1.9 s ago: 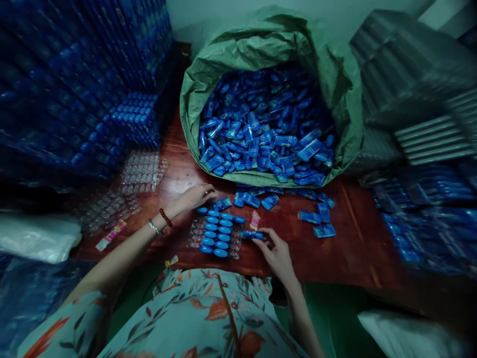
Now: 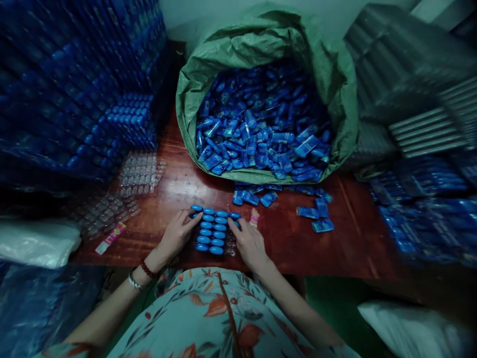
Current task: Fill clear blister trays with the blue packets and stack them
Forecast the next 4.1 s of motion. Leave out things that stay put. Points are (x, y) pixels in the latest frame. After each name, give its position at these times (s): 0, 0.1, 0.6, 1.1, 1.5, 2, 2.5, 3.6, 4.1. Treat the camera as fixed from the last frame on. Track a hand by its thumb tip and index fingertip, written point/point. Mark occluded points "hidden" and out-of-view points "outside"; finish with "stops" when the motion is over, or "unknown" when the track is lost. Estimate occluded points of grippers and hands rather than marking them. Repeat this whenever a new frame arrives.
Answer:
blue packet: (250, 199) (250, 199) (239, 195) (258, 231) (234, 232) (231, 228) (234, 229) hidden hidden
blue packet: (238, 198) (238, 198) (229, 195) (209, 193) (194, 192) (188, 200) (175, 228) hidden hidden
blue packet: (268, 199) (268, 199) (268, 199) (268, 199) (268, 199) (268, 199) (268, 199) (256, 210) (268, 218)
left hand: (192, 223)/(204, 215) (191, 224)/(202, 214) (227, 199)/(230, 196) (216, 187)/(230, 183) (189, 198)/(192, 187) (185, 208)/(187, 194) (166, 235)/(170, 230) (187, 226)/(197, 216) (184, 230)/(195, 222)
right hand: (237, 230)/(227, 220) (237, 231)/(230, 218) (234, 199)/(234, 187) (261, 226)/(260, 221) (242, 237)/(232, 230) (233, 233)/(226, 227) (265, 218)/(261, 214) (261, 209)/(256, 201) (236, 237)/(233, 214)

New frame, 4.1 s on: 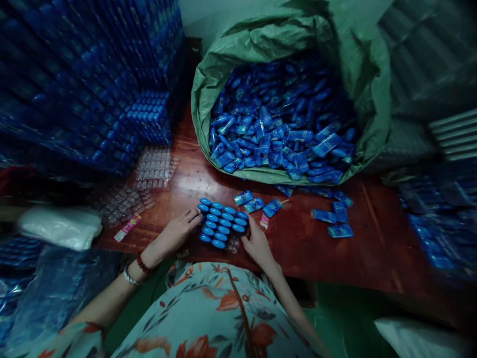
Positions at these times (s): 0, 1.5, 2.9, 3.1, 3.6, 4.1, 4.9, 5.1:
clear blister tray with blue packets: (221, 226) (217, 220) (217, 220) (217, 220) (217, 220) (217, 220) (207, 216) (211, 214)
blue packet: (244, 198) (225, 183) (191, 215) (192, 216) hidden hidden hidden hidden
blue packet: (254, 206) (266, 222) (230, 224) hidden hidden hidden hidden hidden
blue packet: (272, 208) (272, 208) (272, 208) (272, 208) (271, 230) (207, 244) (186, 224) (193, 222)
blue packet: (323, 216) (323, 216) (323, 216) (323, 216) (290, 216) (234, 235) (227, 226) hidden
blue packet: hidden hidden hidden hidden hidden hidden (337, 211) (349, 214)
left hand: (194, 224)/(206, 218) (224, 186)/(229, 181) (187, 226)/(196, 214) (238, 240)/(250, 232) (270, 241)/(278, 233) (197, 248)/(208, 240) (184, 235)/(192, 220) (187, 229)/(193, 217)
right hand: (245, 235)/(243, 212) (269, 225)/(269, 221) (249, 225)/(247, 217) (289, 204)/(285, 199) (293, 219)/(289, 218) (243, 239)/(235, 230) (254, 227)/(251, 214) (340, 215)/(354, 209)

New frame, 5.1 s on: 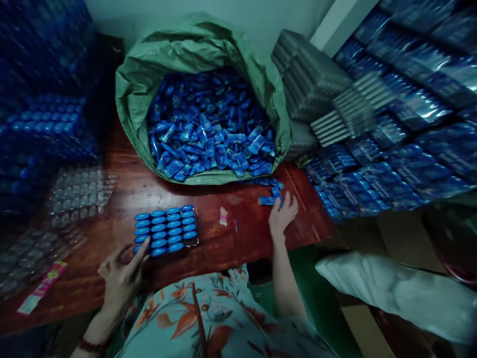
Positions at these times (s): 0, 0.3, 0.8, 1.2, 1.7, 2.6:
blue packet: hidden (251, 203) (212, 218) (213, 218) (193, 248) (131, 268)
blue packet: (278, 210) (278, 210) (278, 210) (278, 210) (278, 210) (221, 229)
blue packet: (279, 197) (259, 193) (215, 203) (212, 203) (223, 211) (217, 225)
left hand: (139, 258)/(145, 241) (144, 238)/(136, 218) (207, 236)/(217, 224) (221, 217)/(223, 209) (198, 249)/(199, 242) (122, 284)/(125, 268)
right hand: (275, 199)/(283, 192) (253, 192)/(258, 185) (235, 195)/(231, 191) (212, 203)/(207, 193) (218, 201)/(217, 200) (218, 233)/(222, 228)

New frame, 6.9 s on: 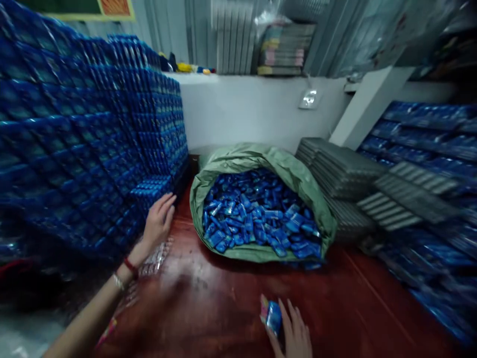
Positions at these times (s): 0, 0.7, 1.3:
left hand: (174, 208)/(177, 196) (204, 236)/(192, 228) (229, 227)/(221, 215)

